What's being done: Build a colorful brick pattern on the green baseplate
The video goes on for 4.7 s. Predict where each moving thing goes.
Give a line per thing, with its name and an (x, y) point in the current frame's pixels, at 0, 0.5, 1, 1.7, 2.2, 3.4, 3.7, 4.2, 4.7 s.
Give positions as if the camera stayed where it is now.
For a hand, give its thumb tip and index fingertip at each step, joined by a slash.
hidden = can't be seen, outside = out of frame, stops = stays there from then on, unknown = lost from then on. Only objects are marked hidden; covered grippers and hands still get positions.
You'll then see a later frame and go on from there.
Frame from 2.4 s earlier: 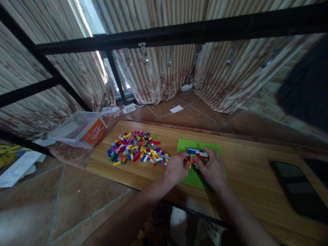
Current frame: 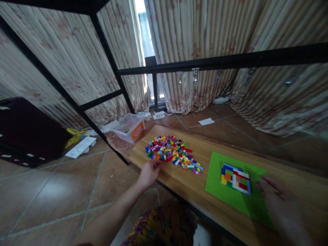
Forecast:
left hand: (159, 166)/(162, 164) (167, 163)/(169, 162) (172, 164)/(173, 161) (179, 164)/(179, 164) (153, 147)/(154, 147) (156, 149)/(157, 147) (159, 146)/(158, 142) (162, 145)/(165, 141) (221, 177)/(226, 174)
right hand: (261, 180)/(259, 177) (256, 180)/(256, 179) (253, 180)/(252, 179) (253, 179)/(251, 178) (251, 180)/(251, 181) (251, 179)/(250, 181) (250, 179)/(249, 179) (251, 179)/(247, 177) (248, 178)/(243, 175)

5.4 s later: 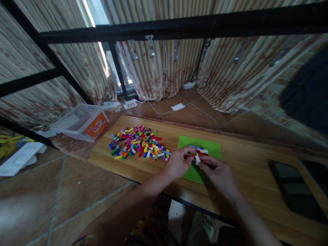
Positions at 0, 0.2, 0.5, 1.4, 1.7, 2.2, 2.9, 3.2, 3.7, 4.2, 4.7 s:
long white brick: (197, 159) (206, 156) (197, 158) (194, 157) (194, 156) (194, 158) (192, 164) (190, 167) (175, 171) (153, 163) (153, 163)
left hand: (191, 157)/(197, 152) (183, 157)/(189, 152) (188, 166)/(192, 152) (190, 169)/(192, 154) (192, 168)/(191, 154) (193, 167)/(192, 155) (189, 163)/(193, 164) (186, 167)/(191, 165) (143, 161)/(146, 158) (140, 158)/(140, 155) (134, 158)/(136, 158)
right hand: (200, 162)/(198, 158) (205, 158)/(205, 155) (198, 159)/(199, 155) (195, 159)/(197, 158) (195, 159)/(198, 158) (196, 162)/(195, 153) (196, 163)/(193, 159) (195, 167)/(191, 162) (182, 173)/(179, 171) (172, 167)/(168, 162) (162, 174)/(158, 171)

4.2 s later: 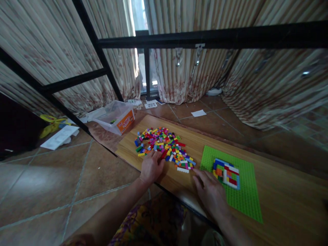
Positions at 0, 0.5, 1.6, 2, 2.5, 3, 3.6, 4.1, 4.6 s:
small white brick: hidden hidden hidden hidden hidden (178, 162) (225, 173) stops
left hand: (163, 160)/(163, 156) (157, 159)/(158, 158) (171, 164)/(171, 158) (171, 165)/(172, 158) (176, 170)/(173, 158) (175, 170)/(173, 159) (179, 170)/(180, 162) (200, 174)/(205, 168) (203, 176)/(211, 168)
right hand: (196, 177)/(192, 171) (186, 181)/(181, 177) (185, 163)/(183, 160) (183, 161)/(183, 162) (183, 162)/(180, 162) (183, 163)/(180, 163) (230, 179)/(227, 176) (223, 175)/(222, 173) (245, 181)/(241, 176)

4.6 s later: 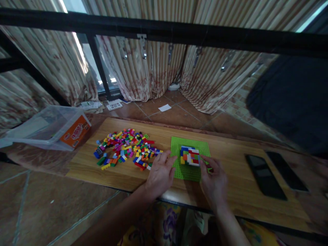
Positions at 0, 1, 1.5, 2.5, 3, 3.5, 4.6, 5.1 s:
long white brick: (152, 170) (152, 170) (154, 172) (134, 167) hidden hidden (138, 168) (138, 168)
left hand: (173, 169)/(178, 159) (185, 165)/(188, 160) (151, 173)/(158, 160) (127, 168)/(132, 165) (134, 161)/(136, 156) (132, 159)/(135, 159) (182, 165)/(184, 165) (182, 164)/(183, 164)
right hand: (203, 161)/(200, 157) (202, 161)/(198, 161) (206, 163)/(203, 161) (202, 165)/(201, 164) (201, 165)/(200, 163) (203, 164)/(199, 162) (191, 165)/(186, 163) (192, 163)/(188, 162)

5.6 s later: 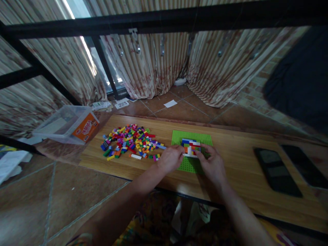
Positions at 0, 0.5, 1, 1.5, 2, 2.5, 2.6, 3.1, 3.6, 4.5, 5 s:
left hand: (181, 155)/(184, 156) (181, 155)/(184, 157) (177, 157)/(182, 153) (128, 152)/(132, 151) (138, 156)/(141, 153) (141, 150)/(138, 153) (138, 150)/(137, 151) (139, 152)/(143, 153) (143, 150)/(145, 150) (184, 148)/(185, 153) (181, 149)/(183, 152)
right hand: (197, 151)/(199, 145) (190, 153)/(199, 145) (192, 152)/(199, 144) (200, 152)/(203, 149) (198, 154)/(201, 151) (198, 154)/(200, 151) (198, 154)/(200, 150) (198, 154)/(199, 151) (198, 153)/(197, 151) (189, 153)/(186, 150) (188, 153)/(185, 151)

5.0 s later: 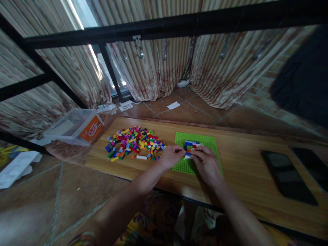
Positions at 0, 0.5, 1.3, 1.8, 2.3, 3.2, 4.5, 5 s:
left hand: (184, 151)/(186, 154) (185, 152)/(186, 155) (187, 153)/(186, 154) (182, 150)/(183, 155) (136, 157)/(139, 156) (141, 158)/(142, 159) (115, 157)/(119, 153) (109, 164)/(111, 155)
right hand: (192, 155)/(188, 153) (193, 154)/(190, 152) (196, 158)/(188, 155) (199, 159)/(190, 155) (198, 158)/(194, 155) (202, 157)/(198, 154) (201, 160)/(198, 156) unknown

